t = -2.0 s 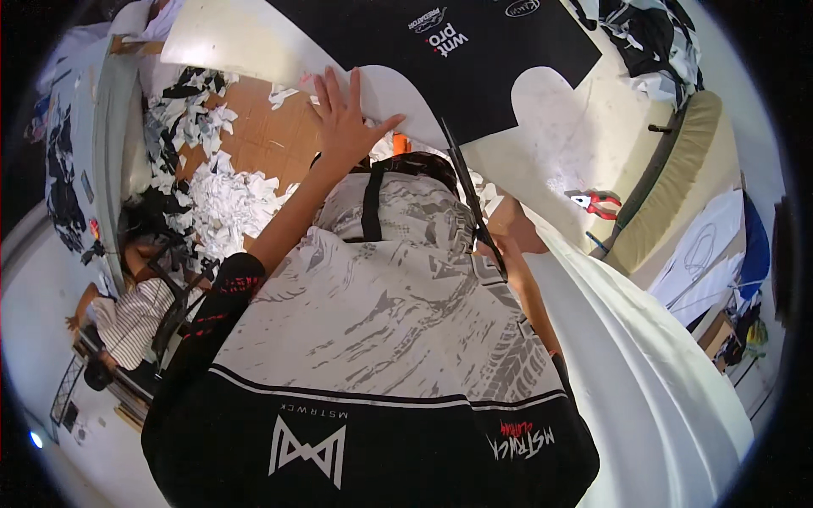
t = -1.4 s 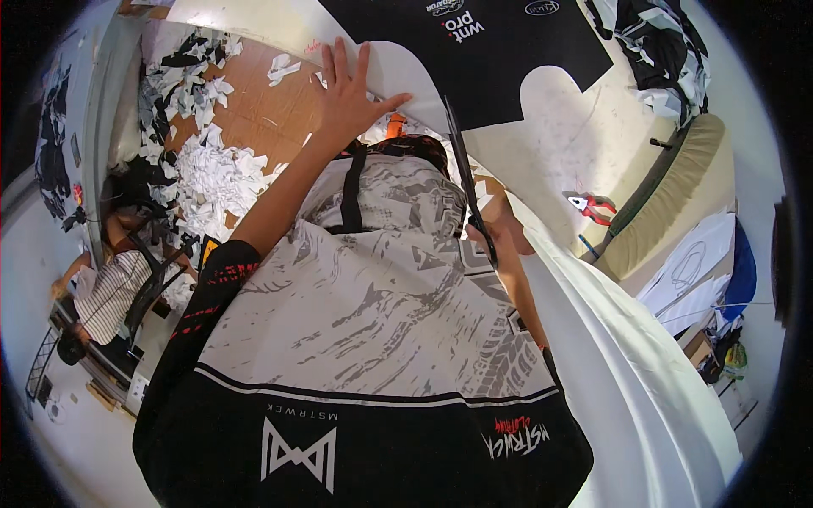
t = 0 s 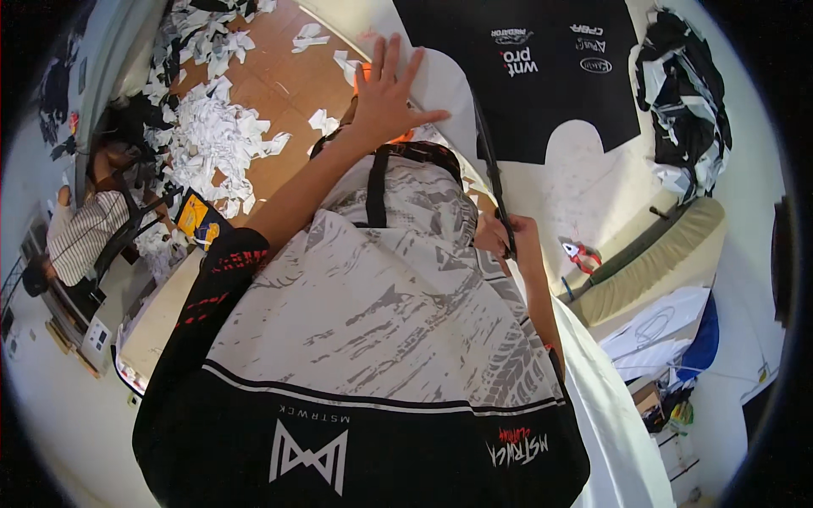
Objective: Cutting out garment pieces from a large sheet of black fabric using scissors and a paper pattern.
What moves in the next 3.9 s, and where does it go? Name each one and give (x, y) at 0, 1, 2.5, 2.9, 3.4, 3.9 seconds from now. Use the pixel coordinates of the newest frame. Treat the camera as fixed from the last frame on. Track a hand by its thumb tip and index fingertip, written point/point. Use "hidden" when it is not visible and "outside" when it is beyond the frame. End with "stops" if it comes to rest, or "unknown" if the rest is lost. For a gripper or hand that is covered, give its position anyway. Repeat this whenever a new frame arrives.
large black scissors: (495, 188) (508, 156) (487, 79) (473, 94) (440, 141) (445, 164)
left hand: (445, 116)/(422, 50) (432, 127)/(406, 57) (397, 137)/(341, 60) (368, 98)/(336, 45) (377, 58)/outside (402, 76)/(378, 5)
right hand: (484, 217)/(497, 237) (508, 195)/(529, 205) (518, 112)/(550, 112) (505, 138)/(549, 134) (442, 193)/(450, 213) (430, 196)/(439, 218)

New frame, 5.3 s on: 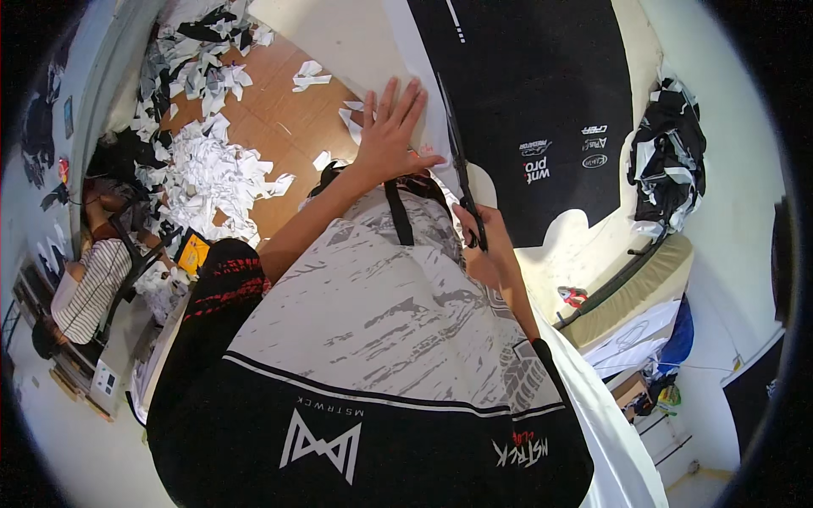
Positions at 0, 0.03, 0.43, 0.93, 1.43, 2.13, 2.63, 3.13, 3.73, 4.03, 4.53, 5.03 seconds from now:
large black scissors: (461, 175) (462, 175) (461, 176) (452, 171) (444, 158) (452, 142) (447, 126) (446, 116) (440, 88) (441, 74) (442, 40) (439, 14)
white fabric offcut strip: (426, 95) (425, 95) (422, 82) (405, 60) (403, 55) (411, 57) (410, 45) (412, 37) (414, 53) (418, 57) (416, 56) (411, 43)
left hand: (442, 160)/(422, 94) (442, 160)/(422, 94) (441, 157)/(425, 96) (409, 89)/(406, 39) (406, 94)/(400, 40) (414, 101)/(408, 45) (418, 111)/(413, 52) (419, 117)/(418, 59) (422, 123)/(423, 66) (426, 126)/(427, 71) stops
right hand: (451, 204)/(461, 225) (451, 204)/(460, 224) (452, 209)/(458, 225) (444, 207)/(452, 224) (435, 194)/(443, 212) (445, 176)/(455, 196) (439, 157)/(445, 177) (439, 145)/(445, 165) (428, 112)/(437, 134) (431, 100)/(443, 124) (434, 65)/(448, 91) (424, 28)/(440, 56)

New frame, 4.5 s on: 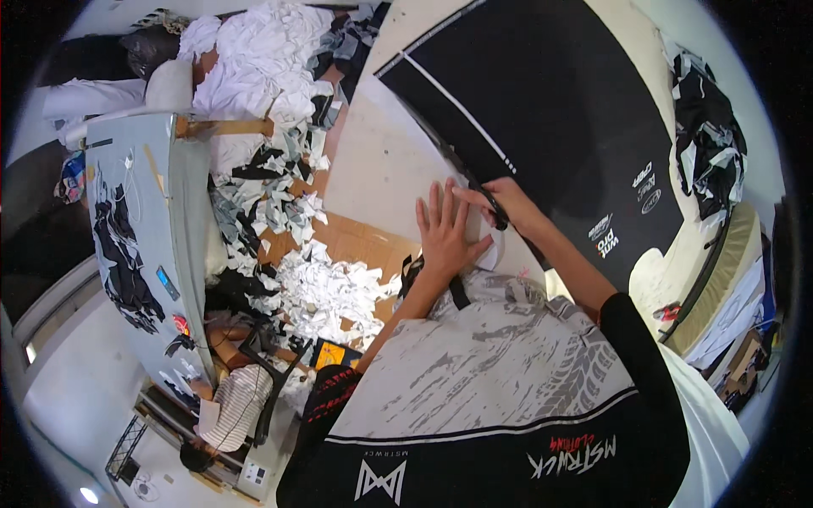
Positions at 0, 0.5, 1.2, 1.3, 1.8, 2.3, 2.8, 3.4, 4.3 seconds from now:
large black scissors: (455, 163) (432, 145) (552, 183) (595, 209) (660, 302) (678, 307) (686, 273) (683, 281) (666, 368)
black printed shirt panel: (546, 127) (546, 127) (546, 127) (546, 127) (436, 99) (416, 120) outside stops
black printed shirt panel: hidden hidden hidden hidden hidden hidden hidden (660, 108) (549, 187)
white fabric offcut strip: (445, 175) (435, 165) (462, 202) (488, 229) hidden hidden hidden hidden hidden
left hand: (487, 236)/(465, 193) (483, 233)/(461, 191) (477, 248)/(486, 235) (502, 265)/(513, 254) (425, 149)/(375, 117) (429, 60)/(430, 43) (640, 140)/(646, 140) (624, 178)/(627, 173) (562, 384)/(548, 336)
right hand: (459, 193)/(482, 205) (435, 165)/(461, 181) (531, 181)/(521, 194) (561, 195)/(542, 199) (608, 256)/(606, 275) (614, 262)/(613, 276) (623, 248)/(613, 263) (632, 268)/(627, 278) (657, 180)/(670, 165)

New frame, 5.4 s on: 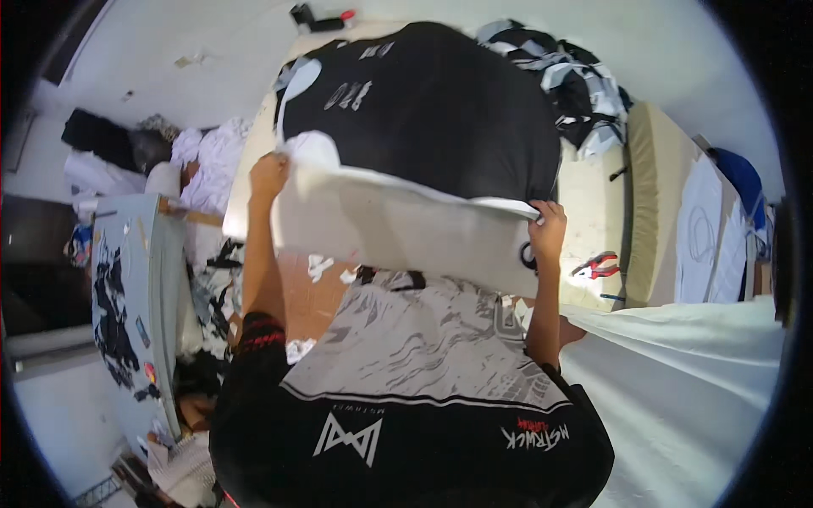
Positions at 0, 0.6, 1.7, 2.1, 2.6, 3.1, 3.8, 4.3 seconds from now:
large black scissors: (528, 255) (528, 255) (540, 219) (548, 218) (472, 157) (426, 151) (456, 200) (459, 286)
black printed shirt panel: (426, 121) (416, 129) (423, 139) (423, 139) (400, 141) (351, 131) (344, 143) (344, 143)
left hand: (285, 162)/(285, 162) (352, 177)/(326, 157) (348, 195)/(320, 177) (342, 195)/(316, 177) (291, 156)/(272, 148) (280, 165)/(255, 163) (277, 138)/(258, 135) (341, 247)/(339, 242)
right hand: (535, 214)/(534, 199) (466, 254)/(480, 229) (534, 258)/(552, 245) (531, 256)/(543, 258) (508, 203)/(522, 206) (488, 203)/(506, 209) (510, 255)/(523, 258) (513, 335)/(531, 336)

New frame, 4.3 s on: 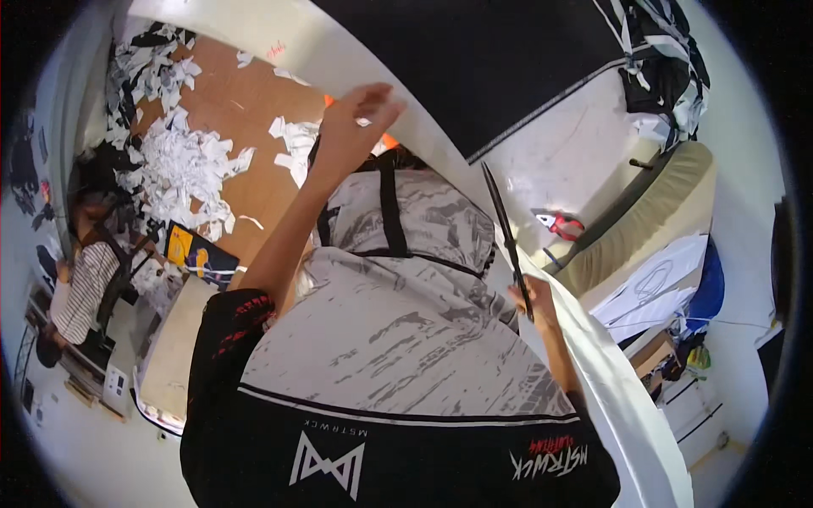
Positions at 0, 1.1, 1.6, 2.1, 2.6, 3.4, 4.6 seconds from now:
large black scissors: (511, 244) (485, 192) (477, 174) (472, 165) (463, 152) (463, 144) (466, 153)
black printed shirt panel: (489, 57) (505, 68) (509, 61) (497, 52) (495, 52) (524, 75) (524, 75)
left hand: (396, 109)/(387, 93) (441, 148)/(443, 148) (445, 145)/(445, 145) (445, 150)/(446, 151) (450, 155)/(450, 158) (438, 159)/(431, 158) (410, 134)/(420, 116)
right hand: (507, 286)/(521, 297) (495, 227)/(509, 240) (489, 212)/(497, 221) (480, 203)/(498, 216) (469, 187)/(485, 200) (468, 177)/(490, 194) (475, 197)/(494, 207)

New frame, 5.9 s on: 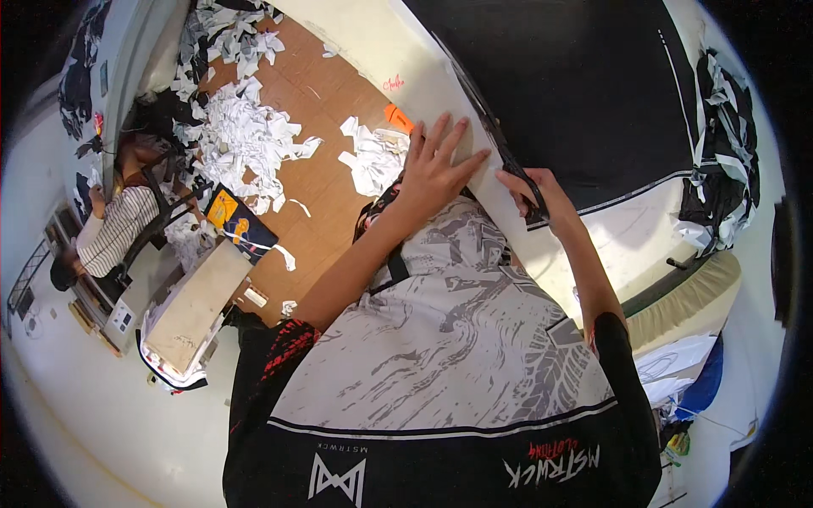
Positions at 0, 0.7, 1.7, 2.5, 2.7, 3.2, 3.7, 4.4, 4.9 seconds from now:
large black scissors: (495, 135) (498, 166) (497, 147) (484, 117) (472, 102) (533, 181) (581, 198) (503, 248) (459, 196)
black printed shirt panel: (572, 95) (572, 95) (572, 95) (572, 95) (572, 95) (572, 95) (574, 78) (565, 102) (572, 115)
left hand: (468, 171)/(484, 155) (444, 112)/(450, 91) (463, 141)/(471, 122) (464, 138)/(471, 114) (460, 131)/(467, 107) (437, 109)/(435, 82) (402, 131)/(397, 121) (422, 54)/(388, 7) (431, 66)/(405, 14)
right hand: (497, 175)/(514, 195) (496, 205)/(510, 224) (493, 189)/(506, 204) (485, 154)/(506, 179) (470, 137)/(493, 159) (494, 226)/(519, 229) (545, 215)/(570, 225) (490, 242)/(488, 250) (437, 232)/(435, 246)

